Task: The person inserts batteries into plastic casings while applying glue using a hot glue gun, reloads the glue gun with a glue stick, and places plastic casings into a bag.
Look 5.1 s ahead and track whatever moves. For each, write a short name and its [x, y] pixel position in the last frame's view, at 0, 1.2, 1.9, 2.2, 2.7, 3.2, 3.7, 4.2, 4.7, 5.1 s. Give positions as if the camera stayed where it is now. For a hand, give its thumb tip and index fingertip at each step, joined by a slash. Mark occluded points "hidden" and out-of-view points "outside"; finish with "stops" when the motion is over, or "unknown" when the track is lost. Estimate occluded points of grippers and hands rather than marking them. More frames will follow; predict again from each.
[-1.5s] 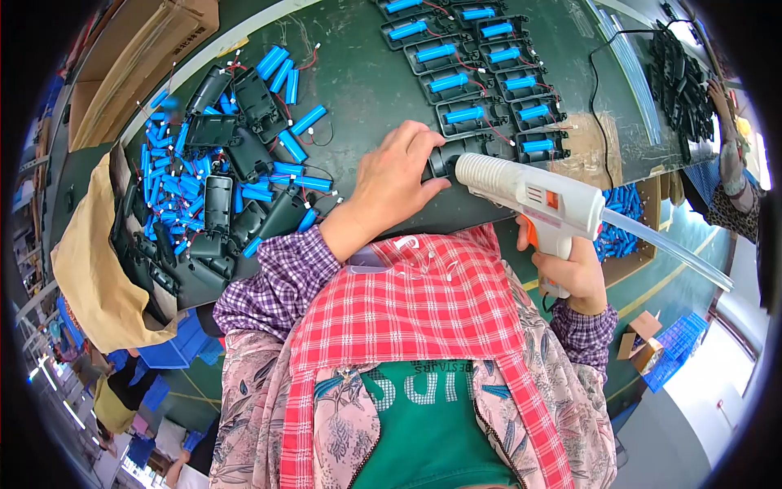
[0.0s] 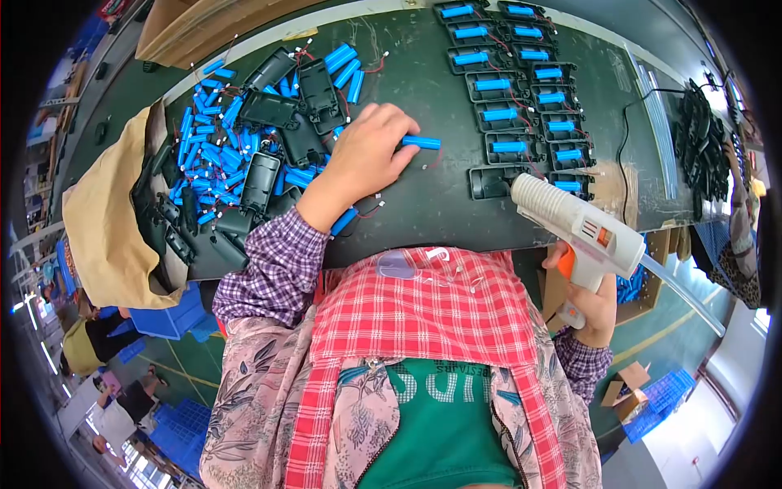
white hot glue gun: [584, 232] [580, 233] [609, 222] [653, 210] [651, 182] [646, 175] [660, 179] [658, 191] stops
blue battery with wires: [419, 142] [496, 182] stops
left hand: [418, 155]/[412, 138] [487, 189]/[481, 178] [476, 184]/[470, 173] [461, 188]/[457, 182] [462, 187]/[456, 182] [466, 193]/[463, 189] [440, 197]/[437, 187] [389, 176]/[386, 166] [416, 199]/[416, 191] [371, 266]/[377, 265]
right hand: [571, 289]/[570, 231] [583, 286]/[572, 241] [623, 290]/[622, 236] [661, 243]/[659, 212] [662, 208]/[655, 204] [654, 208]/[657, 207] [652, 205]/[650, 206] [626, 215]/[626, 215] [615, 208]/[619, 204] [610, 207]/[609, 200]

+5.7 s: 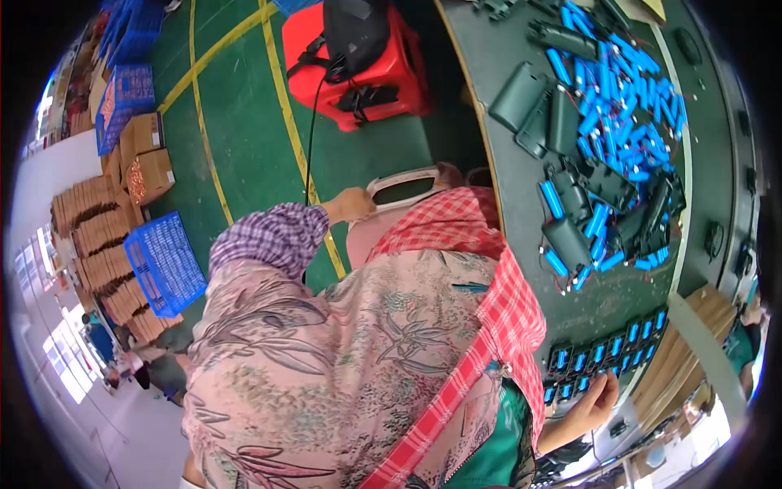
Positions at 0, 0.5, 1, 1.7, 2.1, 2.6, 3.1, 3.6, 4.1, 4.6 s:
pink plastic stool: [393, 210] [427, 190] hidden hidden hidden hidden hidden hidden [396, 320] [396, 320]
left hand: [375, 210]/[368, 214] [432, 167]/[430, 172] [452, 177]/[448, 173] [599, 334]/[601, 329] [576, 205]/[577, 197] [455, 125]/[449, 127] [422, 123]/[418, 127] [401, 25]/[379, 21] [656, 225]/[649, 193] [613, 171]/[614, 155]
right hand: [604, 379]/[607, 374] [587, 355]/[592, 350] [552, 317]/[561, 311] [557, 336]/[557, 334] [550, 326]/[554, 324] [556, 310]/[556, 314] [544, 301]/[560, 312] [536, 310]/[543, 319] outside unknown

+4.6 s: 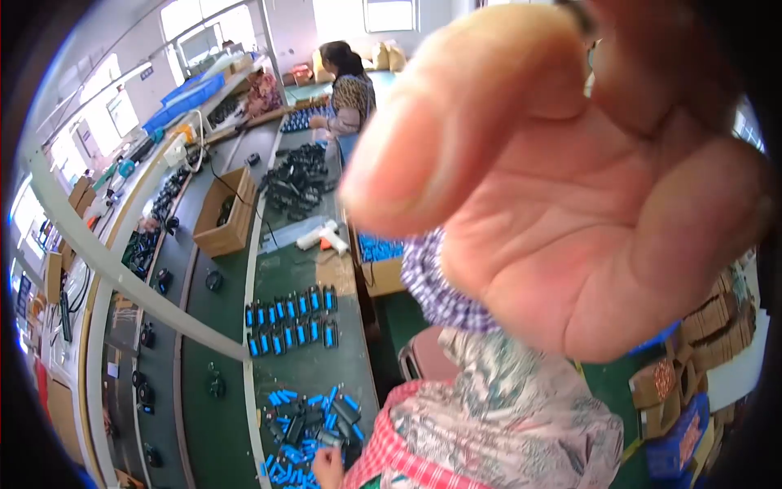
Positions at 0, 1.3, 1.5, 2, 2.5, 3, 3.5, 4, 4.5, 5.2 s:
bunch of black plastic casings: hidden hidden hidden [327, 440] [328, 435] [287, 416] [282, 416] [309, 424] [289, 450] [294, 474]
small bunch of black plastic casings: hidden hidden hidden hidden hidden [324, 458] [279, 430] [286, 456] [293, 463] [303, 484]
left hand: [334, 450]/[331, 454] [349, 428]/[351, 432] [346, 430]/[345, 433] [366, 460]/[351, 458] [358, 458]/[346, 452] [327, 459]/[322, 458] [291, 432]/[281, 439] [287, 453]/[282, 460] [297, 464]/[295, 468] [308, 474]/outside
right hand: [482, 246]/[482, 37] [348, 430]/[340, 428] [344, 437]/[333, 435] [345, 446]/[327, 433] [325, 428]/[323, 430] [281, 415]/[288, 420] [309, 431]/[291, 423] [315, 429]/[307, 423] [291, 451]/[288, 453] [304, 475]/[302, 477]

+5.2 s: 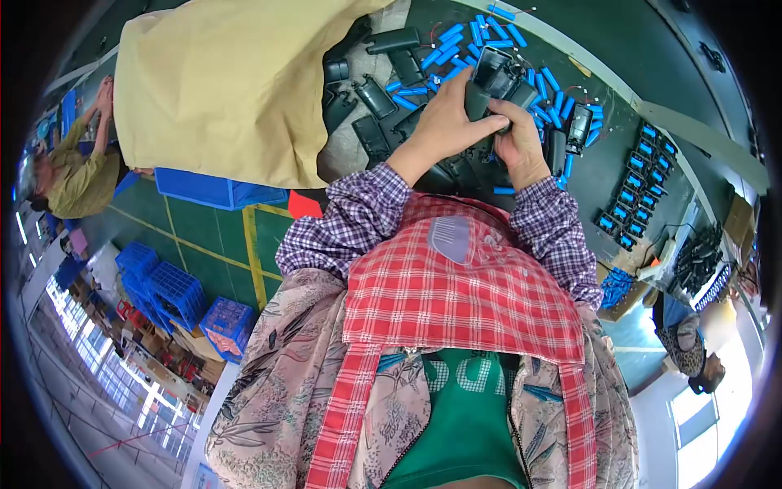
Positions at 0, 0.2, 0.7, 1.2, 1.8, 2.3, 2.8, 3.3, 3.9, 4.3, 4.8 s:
large tan bag: [232, 98] [232, 98] [220, 95] [209, 124] [202, 114] [226, 58] [235, 60] [230, 56] [228, 54] [205, 74] [218, 59]
bunch of black plastic casings: [503, 88] [478, 94] [473, 86] [428, 107] [394, 111] hidden hidden hidden hidden hidden hidden
small bunch of black plastic casings: [480, 93] [446, 98] hidden hidden hidden hidden hidden hidden hidden hidden hidden
black plastic casing: hidden hidden hidden hidden hidden hidden [557, 146] [597, 155] hidden hidden hidden
left hand: [502, 124]/[466, 66] [473, 103]/[447, 77] [330, 99]/[301, 98] [264, 85]/[267, 95] [276, 139]/[279, 141] [235, 138]/[243, 126] [255, 117]/[260, 117] [264, 124]/[268, 129] [266, 122]/[269, 127] [224, 138]/[232, 129] [221, 145]/[227, 130]
right hand: [494, 99]/[487, 88] [476, 98]/[467, 87] [467, 86]/[449, 81] [419, 108]/[412, 102] [392, 128]/[381, 120] [391, 117]/[392, 113] [548, 158]/[567, 149] [583, 153]/[604, 148] [575, 146]/[587, 136] [552, 156]/[561, 131] [425, 137]/[429, 132]

